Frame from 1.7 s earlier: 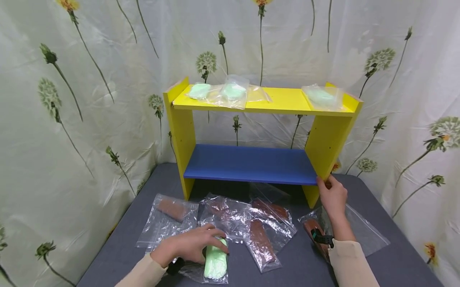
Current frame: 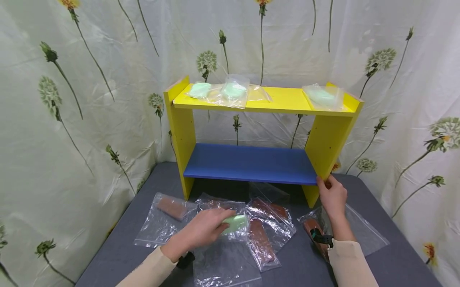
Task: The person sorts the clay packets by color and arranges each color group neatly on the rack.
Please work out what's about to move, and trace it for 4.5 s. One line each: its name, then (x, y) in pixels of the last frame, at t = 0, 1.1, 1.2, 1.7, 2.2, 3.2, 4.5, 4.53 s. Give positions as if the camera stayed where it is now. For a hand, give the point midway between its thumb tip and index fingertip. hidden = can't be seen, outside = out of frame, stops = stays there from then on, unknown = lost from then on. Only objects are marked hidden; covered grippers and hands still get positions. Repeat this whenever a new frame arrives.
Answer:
green clay packet in clear bag: (234, 225) (263, 152) (266, 142) (273, 89) (270, 73) (275, 94) (270, 94) (270, 94)
left hand: (231, 223) (259, 161) (263, 152) (277, 97) (275, 76) (265, 94) (262, 98) (261, 99)

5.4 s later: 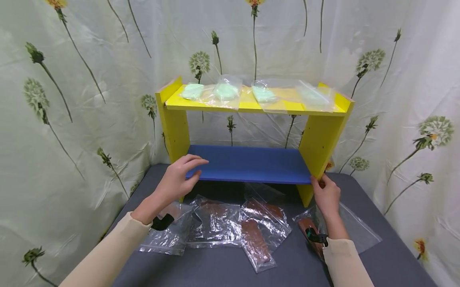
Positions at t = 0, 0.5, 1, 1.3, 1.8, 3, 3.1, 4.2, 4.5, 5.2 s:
brown clay packet in clear bag: (173, 212) (173, 212) (170, 211) (168, 212) (170, 212) (181, 204) (182, 202) (200, 162) (202, 153) (204, 160)
left hand: (202, 170) (178, 200) (167, 207) (167, 211) (167, 214) (182, 210) (185, 208) (201, 160) (201, 151) (206, 161)

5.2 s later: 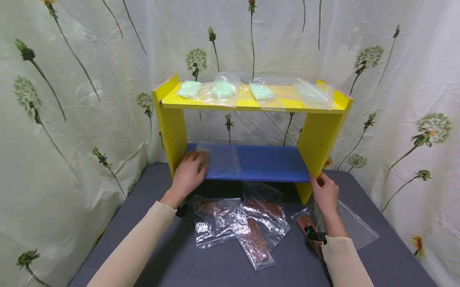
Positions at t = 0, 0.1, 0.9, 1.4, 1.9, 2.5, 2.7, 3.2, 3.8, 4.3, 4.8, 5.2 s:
brown clay packet in clear bag: (201, 159) (201, 160) (193, 156) stops
left hand: (204, 160) (205, 164) (195, 162) (195, 161) (190, 161) (169, 159) (172, 163) (175, 169) stops
right hand: (311, 176) (311, 176) (310, 176) (310, 175) (311, 176) (311, 176) (311, 175) (310, 177) (310, 177) (314, 192) (309, 220) (304, 240)

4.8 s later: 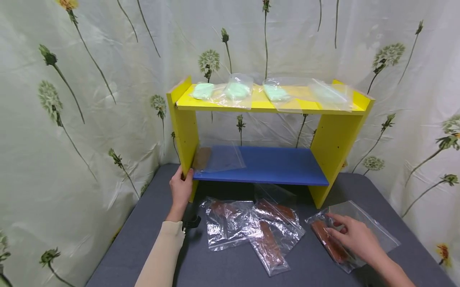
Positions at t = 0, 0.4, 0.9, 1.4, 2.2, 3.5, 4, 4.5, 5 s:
brown clay packet in clear bag: (330, 241) (328, 239) (328, 237) (331, 230) (315, 189) (233, 153) (222, 159) stops
right hand: (325, 225) (320, 244) (327, 240) (327, 229) (312, 189) (230, 152) (220, 155) (219, 159) (219, 159)

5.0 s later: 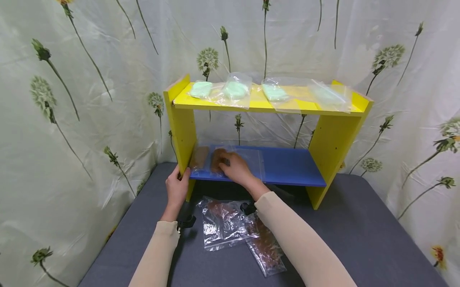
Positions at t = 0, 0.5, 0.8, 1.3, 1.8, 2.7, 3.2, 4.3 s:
brown clay packet in clear bag: (220, 210) (220, 210) (220, 210) (220, 210) (221, 210) (218, 219) (218, 218) (217, 223)
right hand: (217, 158) (227, 159) (234, 171) (229, 196) (223, 209) (218, 218) (213, 224) (214, 227)

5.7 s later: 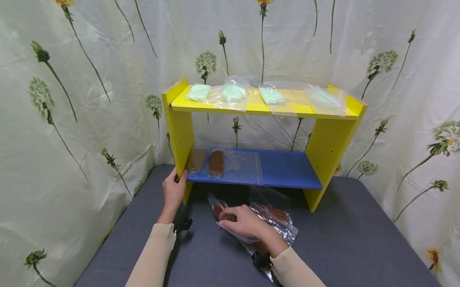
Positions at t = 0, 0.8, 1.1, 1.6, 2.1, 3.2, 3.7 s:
brown clay packet in clear bag: (224, 214) (233, 182) (245, 156) (241, 158) (241, 164) (245, 163) (245, 163)
right hand: (218, 222) (232, 189) (243, 161) (239, 156) (240, 161) (275, 156) (270, 183)

